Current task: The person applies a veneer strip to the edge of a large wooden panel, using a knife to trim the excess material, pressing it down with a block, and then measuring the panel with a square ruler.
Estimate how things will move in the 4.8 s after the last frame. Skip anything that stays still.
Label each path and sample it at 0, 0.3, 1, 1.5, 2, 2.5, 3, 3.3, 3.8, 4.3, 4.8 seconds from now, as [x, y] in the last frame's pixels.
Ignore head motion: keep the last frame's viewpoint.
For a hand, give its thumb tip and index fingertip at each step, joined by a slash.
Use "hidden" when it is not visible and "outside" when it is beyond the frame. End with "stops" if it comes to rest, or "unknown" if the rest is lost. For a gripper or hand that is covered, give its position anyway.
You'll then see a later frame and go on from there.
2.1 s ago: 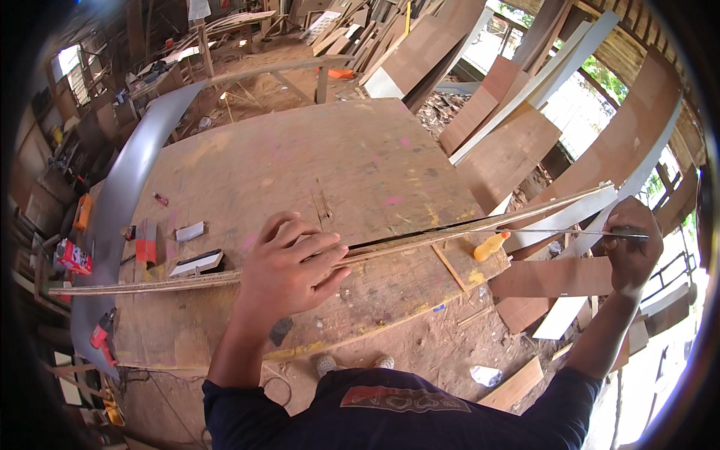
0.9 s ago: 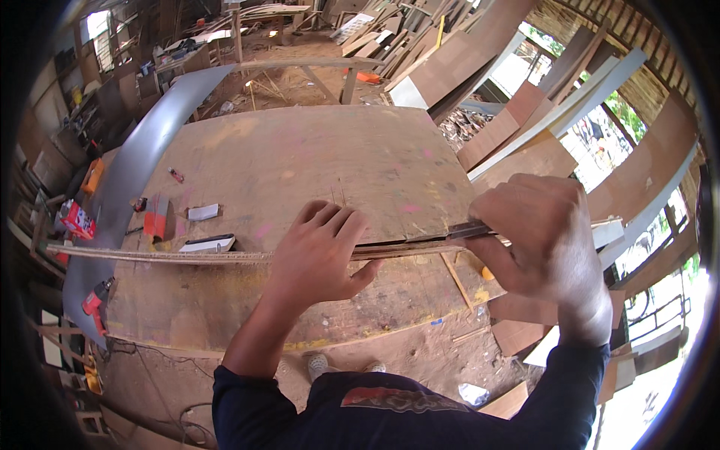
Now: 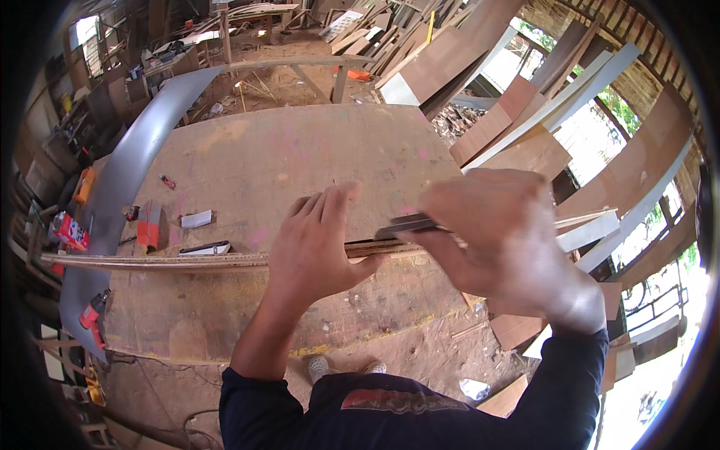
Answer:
large plywood panel with white laminate face: [360, 249] [360, 242] [388, 240] [395, 233] [393, 237] [385, 229] [378, 231] [377, 231] [374, 244] [374, 253] [379, 260]
hand saw with red handle: [399, 228] [456, 214] [557, 200] [541, 201] [572, 203] [548, 190] [592, 202] [584, 203] [537, 230] [439, 261] [446, 291]
left hand: [376, 252]/[358, 188] [366, 242]/[343, 179] [373, 252]/[356, 193] [370, 239]/[349, 185] [377, 243]/[357, 192] [373, 231]/[352, 186] [376, 239]/[356, 190] [374, 239]/[356, 192] [377, 253]/[356, 206] [381, 276]/[364, 229] [387, 294]/[371, 248]
right hand: [419, 239]/[436, 223] [472, 215]/[483, 205] [574, 199]/[583, 191] [543, 207]/[556, 199] [591, 206]/[604, 189] [546, 189]/[564, 188] [610, 206]/[625, 183] [602, 214]/[619, 183] [585, 238]/[604, 210] [462, 261]/[466, 258] [477, 289]/[480, 282]

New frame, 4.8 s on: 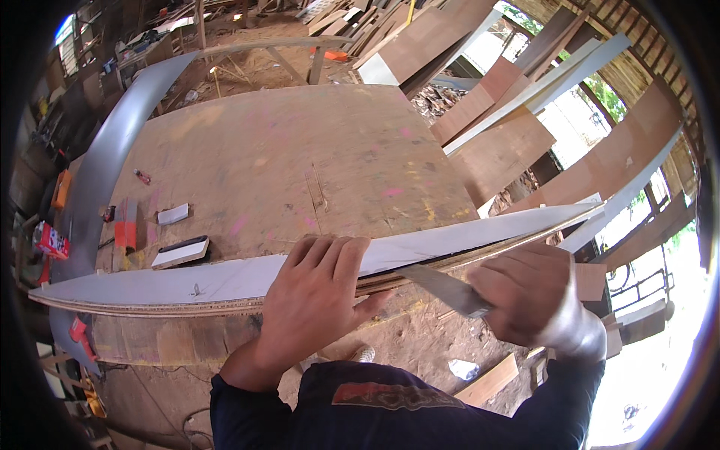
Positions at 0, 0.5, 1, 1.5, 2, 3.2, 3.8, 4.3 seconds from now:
large plywood panel with white laminate face: [371, 256] [372, 259] [315, 264] [165, 288] [329, 249] [344, 249] [351, 245] [359, 242]
hand saw with red handle: [448, 290] [434, 300] [451, 244] [485, 215] [506, 195] [425, 237] [527, 200] [560, 202]
left hand: [382, 292]/[362, 245] [381, 295]/[360, 246] [328, 275]/[290, 220] [279, 259]/[249, 234] [308, 268]/[261, 223] [315, 266]/[264, 231] [315, 270]/[267, 227] [307, 264]/[262, 226]
right hand: [480, 287]/[485, 281] [478, 298]/[473, 287] [469, 249]/[482, 242] [249, 285]/[248, 284] [518, 202]/[532, 191] [479, 249]/[471, 229] [551, 204]/[557, 195] [596, 202]/[602, 196]

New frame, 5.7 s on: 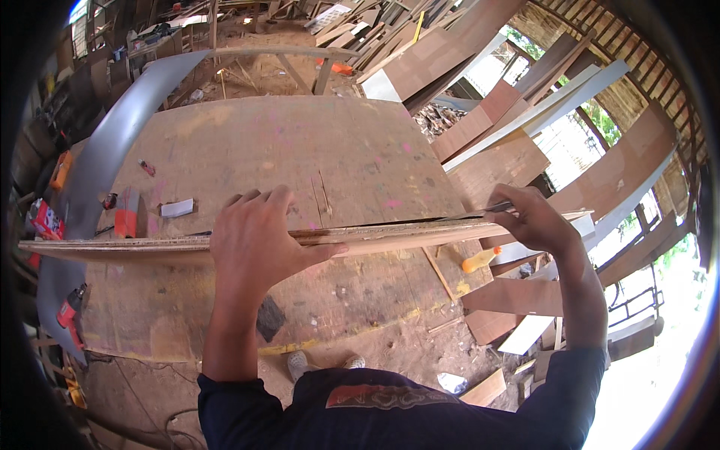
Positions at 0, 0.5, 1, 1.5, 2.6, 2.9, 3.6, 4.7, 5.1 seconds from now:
large plywood panel with white laminate face: [349, 240] [351, 231] [353, 226] [352, 232] [355, 235] [360, 234] [360, 238] [358, 262] [360, 259]
hand saw with red handle: [478, 211] [471, 208] [477, 199] [466, 209] [520, 197] [457, 213] [451, 220] [459, 283] [456, 281]
left hand: [332, 252]/[284, 213] [325, 246]/[281, 208] [322, 238]/[282, 202] [325, 252]/[282, 215] [324, 252]/[287, 213] [325, 252]/[288, 212] [324, 257]/[285, 218] [340, 320]/[285, 298] [344, 315]/[288, 288]
right hand: [492, 216]/[496, 209] [475, 213]/[481, 206] [481, 204]/[486, 195] [474, 216]/[471, 202] [532, 202]/[533, 180] [461, 219]/[457, 201] [465, 229]/[455, 211] [477, 295]/[466, 277] [467, 287]/[458, 270]

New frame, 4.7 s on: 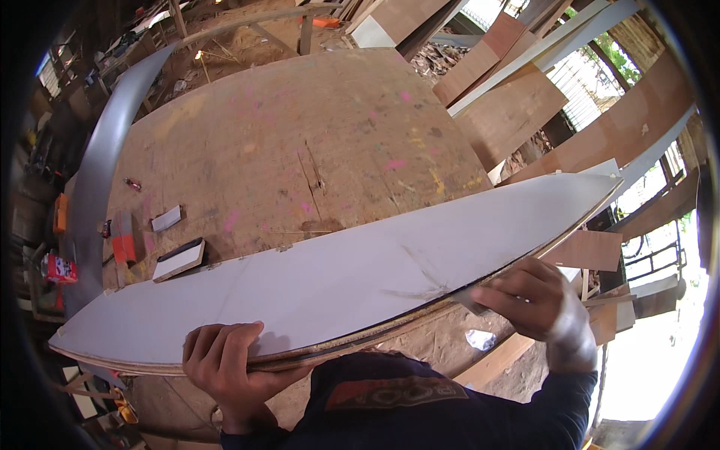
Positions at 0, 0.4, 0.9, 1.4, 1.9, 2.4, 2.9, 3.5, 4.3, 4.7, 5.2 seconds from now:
large plywood panel with white laminate face: [338, 281] [337, 281] [347, 272] [345, 277] [339, 286] [337, 283] [341, 281] [344, 283] [304, 292] [335, 283] [360, 272]
hand saw with red handle: [470, 299] [467, 298] [473, 285] [552, 306] [480, 306] [473, 289] [531, 322] [457, 292] [492, 340] [512, 266] [553, 237]
left hand: [322, 355]/[255, 340] [324, 351]/[254, 331] [319, 339]/[250, 318] [317, 342]/[249, 321] [325, 352]/[255, 329] [318, 343]/[251, 320] [323, 342]/[251, 319] [317, 343]/[249, 321] [319, 341]/[254, 317] [315, 333]/[250, 314] [304, 331]/[244, 315]
right hand: [493, 311]/[479, 297] [482, 301]/[468, 288] [501, 295]/[498, 283] [607, 319]/[615, 316] [511, 319]/[507, 306] [500, 295]/[494, 286] [581, 336]/[589, 335] [479, 295]/[470, 280] [549, 349]/[562, 357] [544, 269]/[547, 252] [582, 243]/[582, 232]

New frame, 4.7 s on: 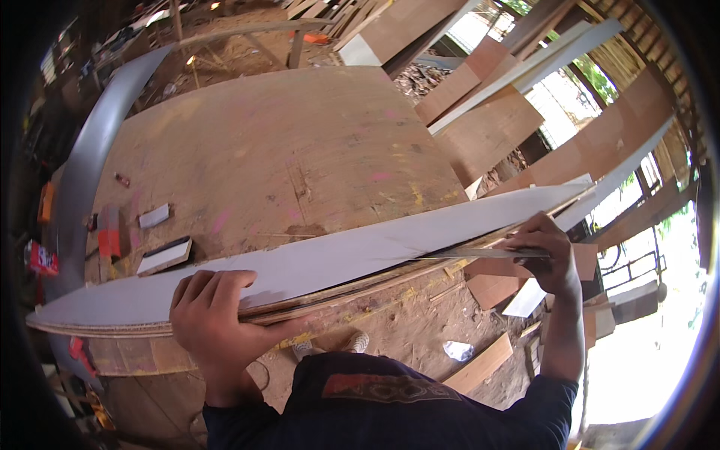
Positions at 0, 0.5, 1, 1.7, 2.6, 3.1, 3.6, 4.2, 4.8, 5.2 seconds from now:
large plywood panel with white laminate face: [326, 263] [348, 257] [355, 259] [400, 201] [379, 185] [371, 193] [380, 186] stops
hand saw with red handle: [484, 253] [520, 232] [583, 233] [519, 290] [542, 207] [460, 188] [522, 168] [492, 151] [486, 239] [523, 228]
left hand: [307, 313]/[248, 291] [295, 314]/[240, 293] [298, 317]/[241, 298] [220, 214]/[197, 191] [216, 192]/[196, 179] [227, 194]/[202, 183] [231, 188]/[203, 177] [231, 193]/[204, 180] [231, 186]/[205, 177] [239, 199]/[208, 188]
right hand: [513, 255]/[515, 238] [549, 236]/[548, 225] [625, 251]/[624, 239] [522, 336]/[517, 334] [527, 260]/[533, 251] [447, 269]/[462, 232] [522, 238]/[510, 238] [490, 196]/[482, 195] [493, 272]/[489, 273] [520, 274]/[520, 267]

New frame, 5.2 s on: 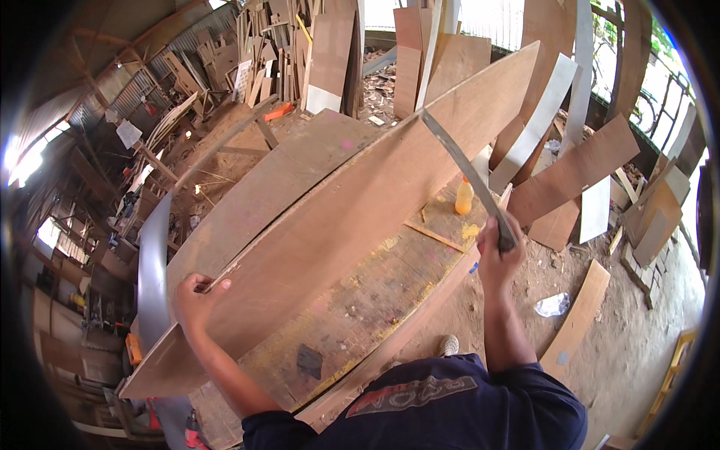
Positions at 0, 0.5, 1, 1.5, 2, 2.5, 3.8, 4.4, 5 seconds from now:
large plywood panel with white laminate face: [328, 223] [328, 231] [324, 243] [330, 243] [351, 230] [336, 252] [382, 293] [386, 317] [375, 285]
hand saw with red handle: [470, 174] [407, 248] [479, 210] [566, 240] [523, 202] [505, 191] hidden hidden hidden
small yellow bottle with orange cap: [464, 197] [464, 197] [464, 197] [464, 197] [464, 197] [458, 176] [564, 207] [566, 258] [545, 214]
left hand: [226, 285]/[209, 287] [229, 290]/[210, 291] [237, 300]/[215, 298] [237, 300]/[215, 298] [238, 311]/[217, 306] [235, 328]/[218, 318] [320, 397]/[298, 391] [378, 413]/[372, 401] [371, 378]/[365, 364]
right hand: [493, 223]/[493, 214] [424, 302]/[430, 280] [519, 276]/[506, 287] [547, 239]/[577, 227] [483, 207]/[495, 188] [453, 195]/[481, 181] [546, 192]/[577, 183] [544, 245]/[568, 232] [516, 220]/[537, 202]

